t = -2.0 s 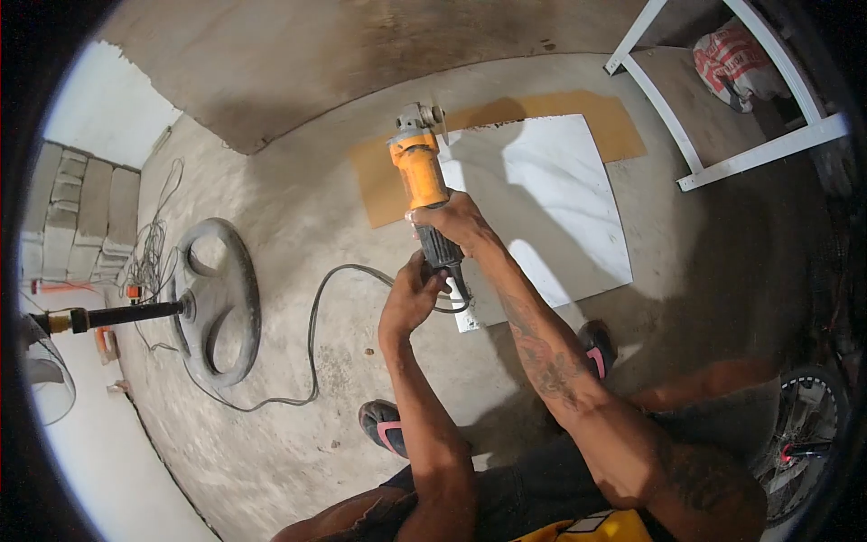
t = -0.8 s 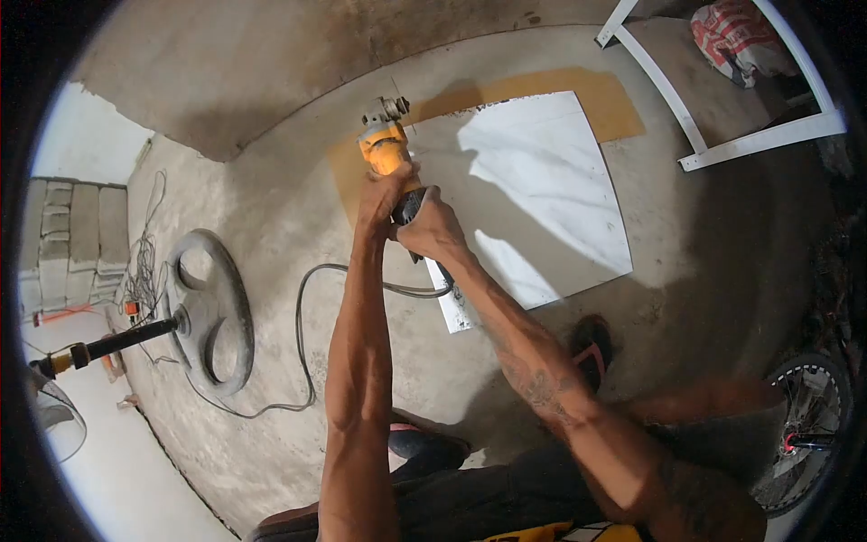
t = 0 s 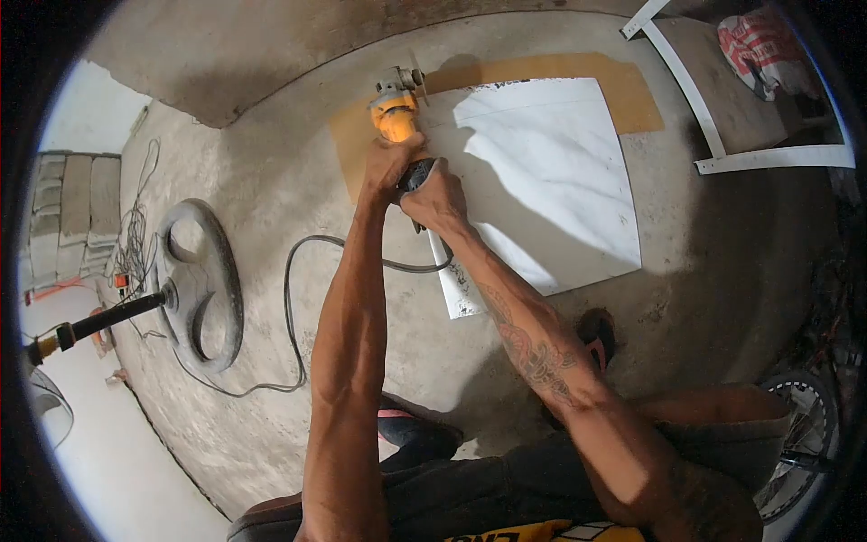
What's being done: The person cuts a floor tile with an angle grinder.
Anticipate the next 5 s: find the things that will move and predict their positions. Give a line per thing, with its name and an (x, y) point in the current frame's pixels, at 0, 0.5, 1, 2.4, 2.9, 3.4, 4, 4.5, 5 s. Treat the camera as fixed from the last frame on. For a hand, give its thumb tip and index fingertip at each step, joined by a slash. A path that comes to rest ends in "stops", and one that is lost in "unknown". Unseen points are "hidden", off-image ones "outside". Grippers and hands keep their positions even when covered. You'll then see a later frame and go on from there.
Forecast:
orange angle grinder: (404, 144) (403, 142) (404, 141) (403, 141) (404, 143) (404, 146) (404, 153) (408, 157) (408, 162)
left hand: (422, 138)/(417, 138) (423, 137)/(415, 141) (421, 135)/(414, 139) (421, 138)/(413, 143) (421, 140)/(413, 145) (421, 144)/(414, 149) (424, 149)/(417, 154) (426, 154)/(418, 158) (428, 162)/(419, 162)
right hand: (402, 198)/(431, 174) (405, 194)/(424, 175) (401, 194)/(417, 176) (393, 196)/(418, 177) (397, 191)/(417, 180) (392, 200)/(424, 178) (390, 204)/(417, 190) (395, 208)/(419, 191) (398, 217)/(419, 199)

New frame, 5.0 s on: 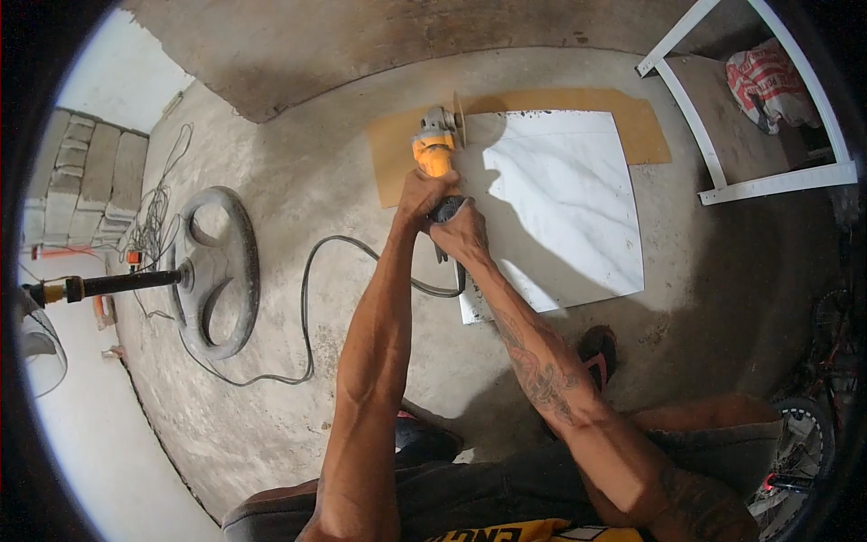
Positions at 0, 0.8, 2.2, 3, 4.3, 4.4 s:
orange angle grinder: (439, 176) (441, 182) (435, 156) (437, 169) stops
left hand: (457, 178)/(448, 178) (457, 183)/(451, 184) (451, 152)/(443, 158) (452, 171)/(445, 174) stops
right hand: (425, 225)/(445, 211) (429, 230)/(447, 217) (419, 199)/(439, 192) (423, 219)/(449, 204) stops

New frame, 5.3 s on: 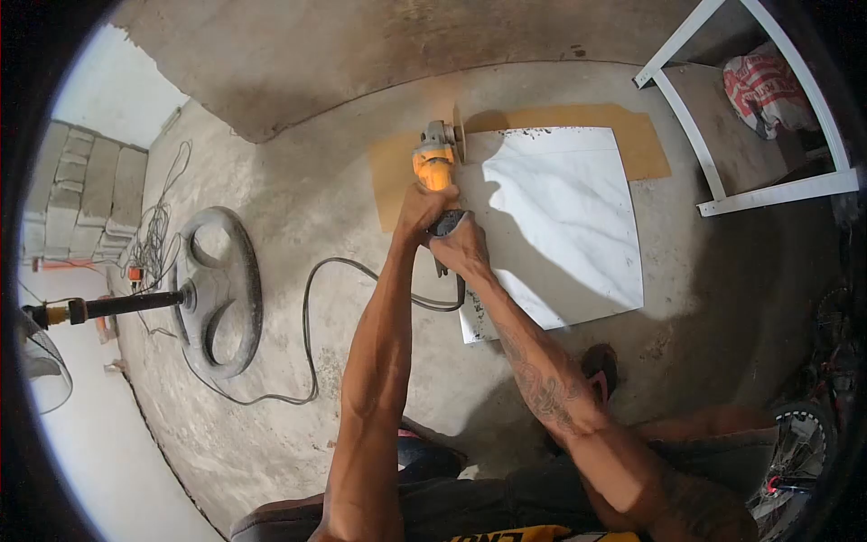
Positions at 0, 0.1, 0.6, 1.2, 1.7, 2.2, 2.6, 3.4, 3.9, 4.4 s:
orange angle grinder: (439, 187) (440, 191) (442, 198) (394, 166) (311, 232) (312, 235) (312, 238) (318, 240) (328, 246) (319, 229)
left hand: (455, 190)/(449, 193) (457, 194)/(451, 197) (459, 202)/(452, 203) (413, 159)/(408, 161) (317, 218)/(318, 214) (317, 222)/(318, 221) (317, 223)/(316, 221) (325, 227)/(322, 228) (334, 231)/(342, 228) (349, 240)/(376, 230)
right hand: (429, 235)/(444, 224) (432, 241)/(446, 227) (427, 246)/(444, 229) (401, 232)/(431, 202) (372, 305)/(367, 265) (371, 305)/(374, 272) (360, 316)/(365, 281) (358, 310)/(365, 282) (338, 292)/(347, 280) (338, 275)/(347, 273)

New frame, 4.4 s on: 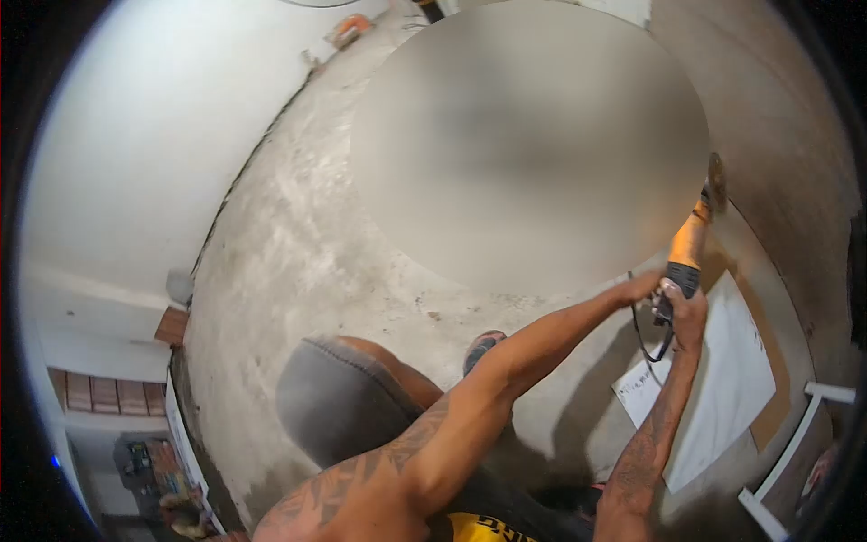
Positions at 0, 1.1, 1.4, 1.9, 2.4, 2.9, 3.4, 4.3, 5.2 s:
orange angle grinder: (688, 249) (647, 240) (648, 236) (654, 241) (640, 244) (657, 249) stops
white marble-pattern tile: (711, 379) (711, 379) (711, 379) (711, 379) (711, 379) (708, 403) (699, 399) (697, 402) (728, 449)
left hand: (668, 265)/(675, 277) (597, 335)/(589, 330) (621, 340)/(615, 338) (627, 350)/(623, 349) (567, 404)/(566, 401) (615, 410)/(612, 403) (696, 354)/(688, 340) (694, 352)/(687, 354) (666, 489)/(656, 488)
right hand: (668, 283)/(665, 286) (637, 281)/(651, 282) (636, 282)/(655, 279) (646, 281)/(666, 278) (639, 284)/(660, 279) (766, 392)/(771, 406) (718, 466)/(716, 479) (736, 459)/(722, 467) (801, 442)/(791, 457)

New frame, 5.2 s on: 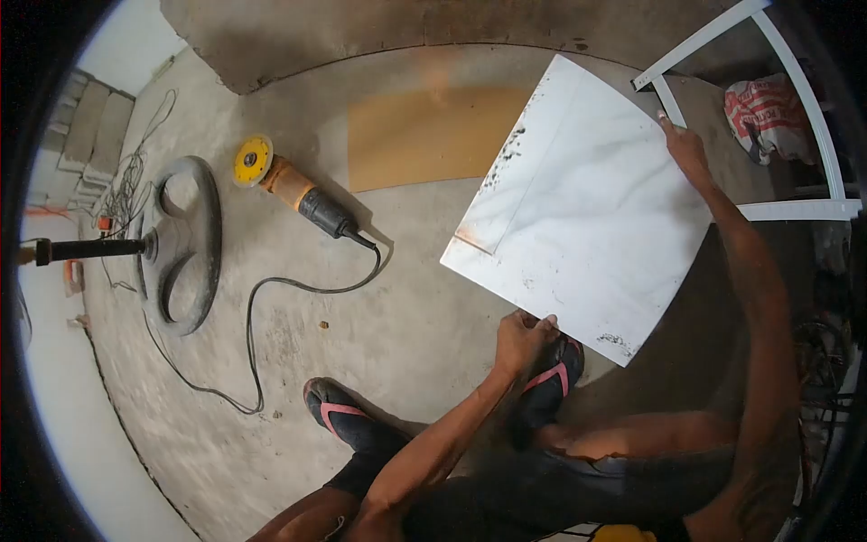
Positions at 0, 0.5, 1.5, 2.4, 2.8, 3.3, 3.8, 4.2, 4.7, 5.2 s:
white marble-pattern tile: (589, 207) (665, 197) (697, 297) (688, 297) (686, 293) (689, 306) (694, 303) (694, 295) (659, 212) (533, 189)
long tan board: (481, 131) (481, 131) (504, 137) (486, 24) (390, 57) (444, 181) (436, 218) (407, 202) stops
left hand: (553, 315)/(546, 322) (588, 302)/(584, 307) (390, 179)/(356, 172) outside outside (407, 24)/(394, 44) (383, 83)/(366, 82) (607, 216)/(596, 196) (551, 214)/(537, 226) (428, 201)/(424, 213)
right hand: (657, 116)/(668, 136) (793, 205)/(807, 208) (773, 359)/(786, 364) (755, 345)/(771, 364) (752, 349)/(767, 356) (762, 359)/(778, 358) (763, 358)/(776, 349) (762, 338)/(770, 351) (765, 201)/(782, 202) (540, 94)/(570, 106)

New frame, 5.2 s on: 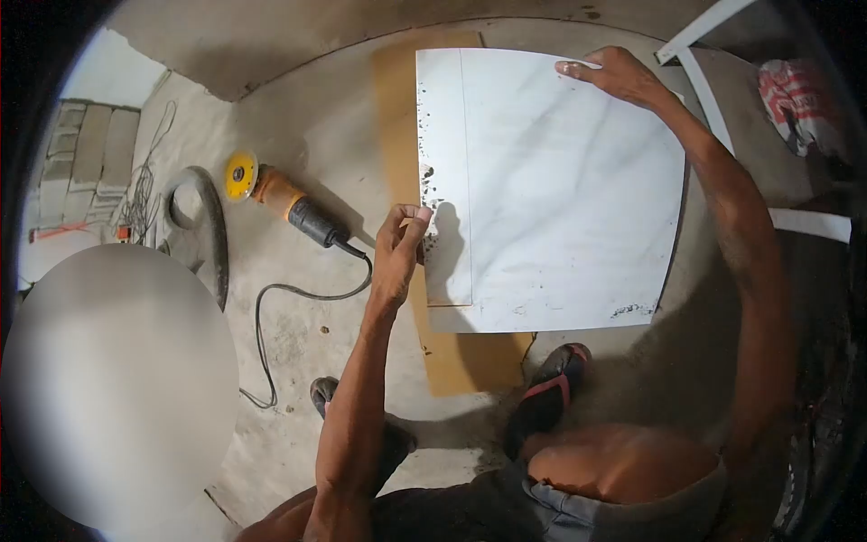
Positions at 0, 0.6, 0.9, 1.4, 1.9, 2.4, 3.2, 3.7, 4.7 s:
orange angle grinder: (284, 199) (284, 199) (284, 199) (284, 199) (284, 199) (284, 199) (284, 199) (284, 203) (229, 190)
white marble-pattern tile: (553, 190) (529, 195) (524, 198) (521, 195) (526, 201) (523, 192) (532, 184) stops
left hand: (426, 211)/(425, 223) (434, 211)/(415, 216) (437, 211)/(415, 220) (420, 218)/(408, 218) (426, 227)/(403, 212) (437, 245)/(400, 213) (421, 272)/(413, 275) (326, 287)/(336, 291) (299, 293)/(316, 276)
right hand: (559, 75)/(596, 88) (523, 94)/(554, 99) (523, 94)/(548, 82) (561, 104)/(578, 103) (609, 316)/(635, 261) (615, 304)/(634, 259) (336, 205)/(340, 171) (289, 223)/(300, 192) (208, 250)/(244, 202)

